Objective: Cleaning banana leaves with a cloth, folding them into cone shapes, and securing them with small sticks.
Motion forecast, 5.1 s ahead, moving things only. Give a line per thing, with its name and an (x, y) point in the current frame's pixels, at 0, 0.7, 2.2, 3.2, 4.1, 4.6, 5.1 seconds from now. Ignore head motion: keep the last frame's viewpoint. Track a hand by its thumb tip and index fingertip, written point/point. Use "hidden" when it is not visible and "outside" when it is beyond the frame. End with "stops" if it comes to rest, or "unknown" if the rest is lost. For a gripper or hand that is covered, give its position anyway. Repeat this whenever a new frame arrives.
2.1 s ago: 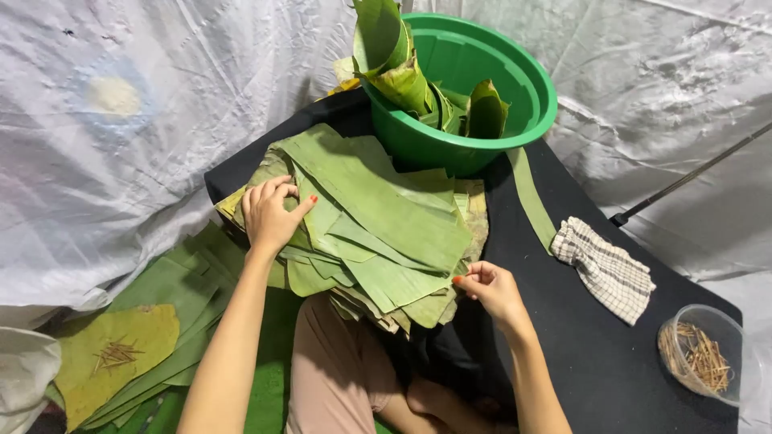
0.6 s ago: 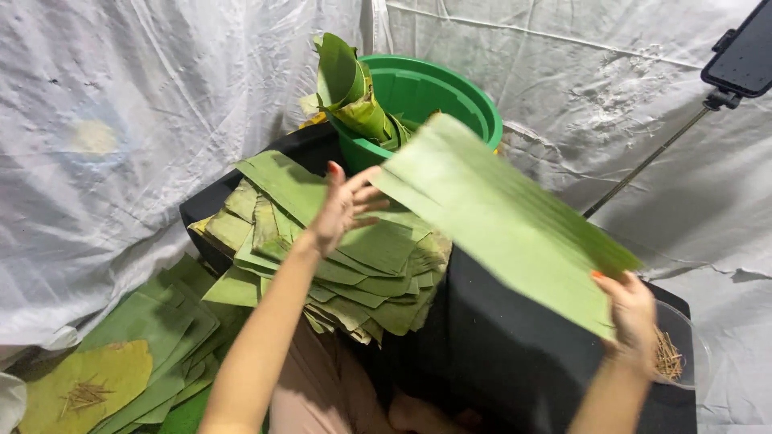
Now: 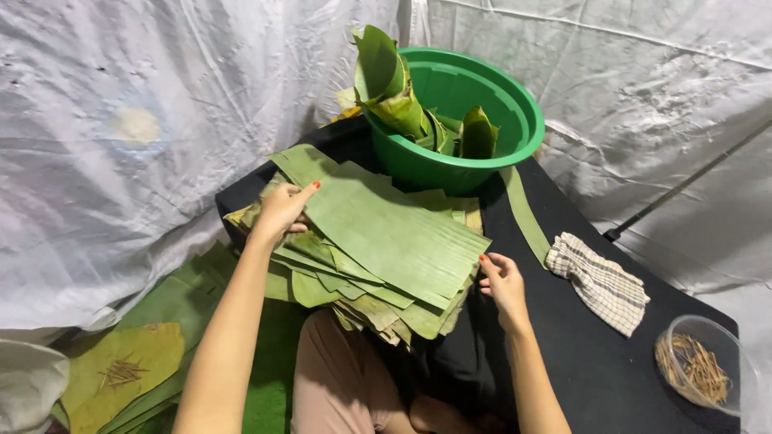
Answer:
rectangular banana leaf piece: (392, 235) (398, 235) (563, 375) (545, 362) (579, 379) (545, 353) (543, 356)
white checkered cloth: (598, 282) (598, 282) (598, 282) (598, 286) (533, 330) (591, 376) (619, 401)
left hand: (319, 185)/(296, 193) (333, 194)/(318, 191) (482, 333)/(476, 312) (496, 296)/(502, 276) (506, 288)/(499, 265) (513, 289)/(501, 263) (517, 298)/(503, 280)
right hand: (482, 257)/(491, 258) (480, 258)/(482, 252) (656, 423)/(675, 414) (579, 285)/(576, 271) (485, 317)/(497, 298) (538, 348)/(560, 332) (572, 371)/(592, 355)

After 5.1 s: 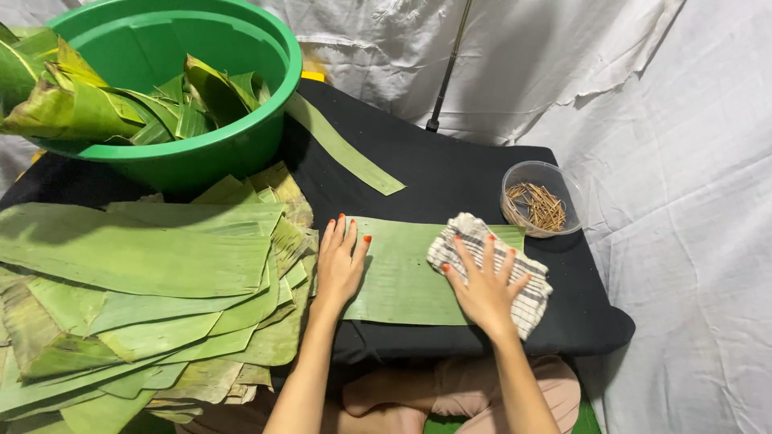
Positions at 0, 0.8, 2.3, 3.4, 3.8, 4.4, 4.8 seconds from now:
rectangular banana leaf piece: (420, 272) (428, 273) (443, 273) (426, 267) (462, 260) (460, 260) (430, 266)
white checkered cloth: (490, 271) (454, 201) (450, 190) (454, 160) (409, 263) (402, 259) (497, 261)
left hand: (369, 236)/(354, 223) (368, 241)/(341, 215) (382, 311)/(371, 278) (347, 257)/(339, 231) stops
right hand: (447, 269)/(456, 243) (471, 217)/(469, 197) (466, 322)/(463, 301) (461, 161)/(460, 143) (375, 271)/(371, 244) (364, 260)/(368, 233) (465, 250)/(476, 226)

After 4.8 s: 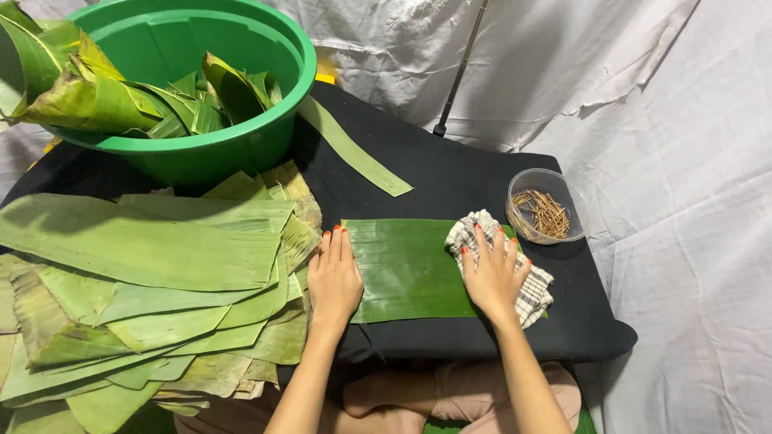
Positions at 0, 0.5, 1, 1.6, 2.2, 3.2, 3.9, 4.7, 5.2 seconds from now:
rectangular banana leaf piece: (432, 269) (426, 278) (438, 271) (437, 271) (444, 282) (468, 230) (431, 269) (443, 239) (424, 256)
white checkered cloth: (498, 265) (444, 238) (445, 178) (457, 180) stops
left hand: (350, 258)/(345, 231) (349, 257)/(342, 231) (361, 257)/(343, 229) (368, 263)/(349, 226) (381, 264)/(358, 251) (382, 228)/(381, 211) (318, 284)/(349, 264) (337, 256)/(370, 213) (347, 259)/(374, 256)
right hand: (467, 254)/(478, 231) (415, 230)/(413, 212) (414, 194)/(421, 168) (505, 273)/(517, 257) (524, 279)/(522, 271) (558, 262)/(562, 242) (513, 272)/(531, 252) (537, 235)/(542, 220) (498, 231)/(499, 220)

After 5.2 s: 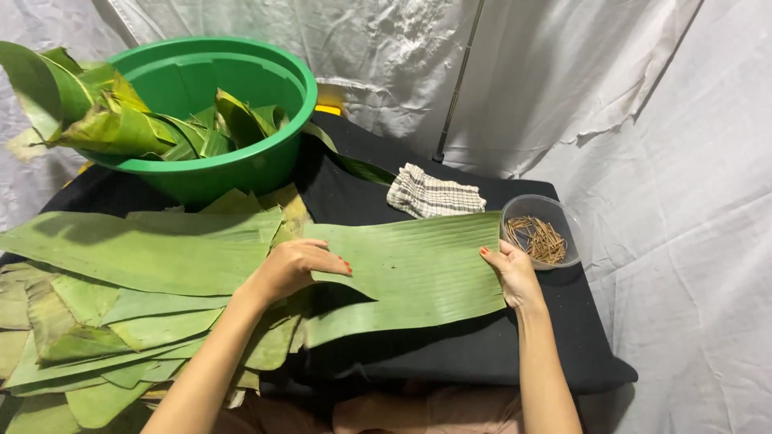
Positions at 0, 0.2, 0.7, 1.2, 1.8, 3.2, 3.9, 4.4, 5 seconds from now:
rectangular banana leaf piece: (404, 272) (407, 268) (399, 255) (421, 272) (399, 297) (407, 267) (407, 266) (420, 270) (400, 263)
left hand: (327, 273)/(350, 269) (329, 282)/(348, 272) (345, 292)/(346, 258) (350, 268)/(352, 265) (308, 265)/(340, 259) (356, 285)/(349, 291) (357, 291)/(359, 280) (345, 279)/(353, 276) (367, 253)/(380, 252)
right hand: (480, 250)/(483, 240) (482, 252)/(482, 245) (476, 257)/(475, 247) (472, 256)/(469, 248) (474, 256)/(468, 242) (483, 257)/(478, 247) (481, 258)/(477, 248) (478, 259)/(475, 251) (395, 314)/(388, 286)

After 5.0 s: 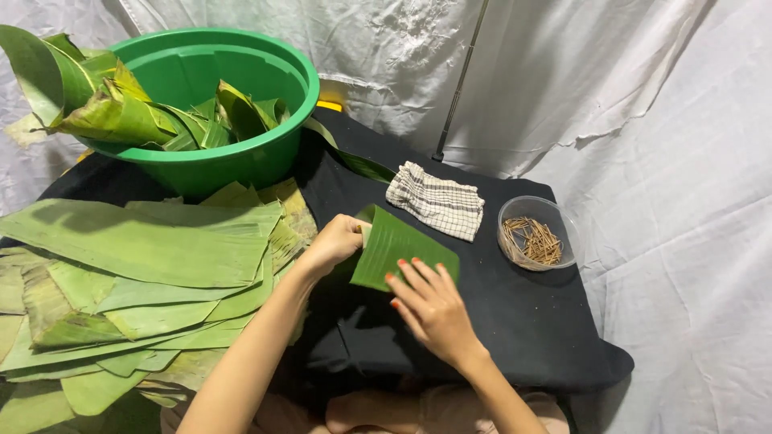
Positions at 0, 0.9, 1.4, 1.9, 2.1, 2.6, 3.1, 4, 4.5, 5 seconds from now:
rectangular banana leaf piece: (402, 254) (402, 273) (393, 279) (403, 248) (415, 237) (404, 243) (413, 234) (410, 226) (404, 230) (395, 232)
left hand: (369, 244)/(382, 243) (370, 229)/(365, 258) (374, 235)/(360, 258) (393, 211)/(384, 195) (364, 212)/(370, 209) (383, 202)/(390, 201) (397, 216)/(398, 246) (402, 233)/(412, 235) (415, 258)/(412, 236) (413, 254)/(399, 221)
right hand: (396, 304)/(390, 276) (415, 317)/(415, 236) (408, 330)/(400, 235) (406, 275)/(422, 229) (412, 264)/(428, 228) (391, 289)/(420, 218) (391, 275)/(421, 217) (403, 260)/(430, 232) (401, 274)/(422, 226) (417, 266)/(428, 239)

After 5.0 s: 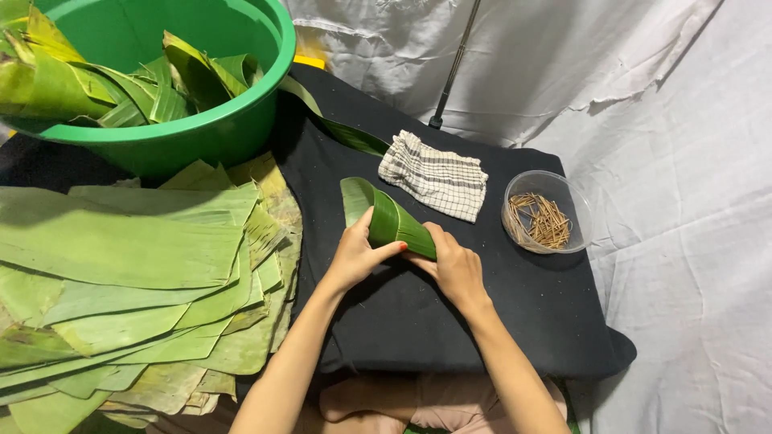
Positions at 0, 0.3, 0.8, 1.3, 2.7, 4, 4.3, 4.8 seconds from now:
rectangular banana leaf piece: (387, 221) (382, 224) (383, 224) (458, 187) (481, 177) (477, 178) stops
left hand: (408, 248)/(392, 208) (399, 249)/(392, 215) (397, 245)/(391, 218) (471, 213)/(466, 177) (492, 192)/(476, 167) (490, 192)/(475, 168) (483, 190)/(466, 165) (483, 191)/(466, 166)
right hand: (412, 257)/(425, 227) (405, 258)/(412, 218) (408, 255)/(415, 219) (518, 219)/(509, 206) (537, 222)/(530, 220) (529, 220)/(525, 219) (528, 221)/(528, 220) (530, 223)/(531, 225)

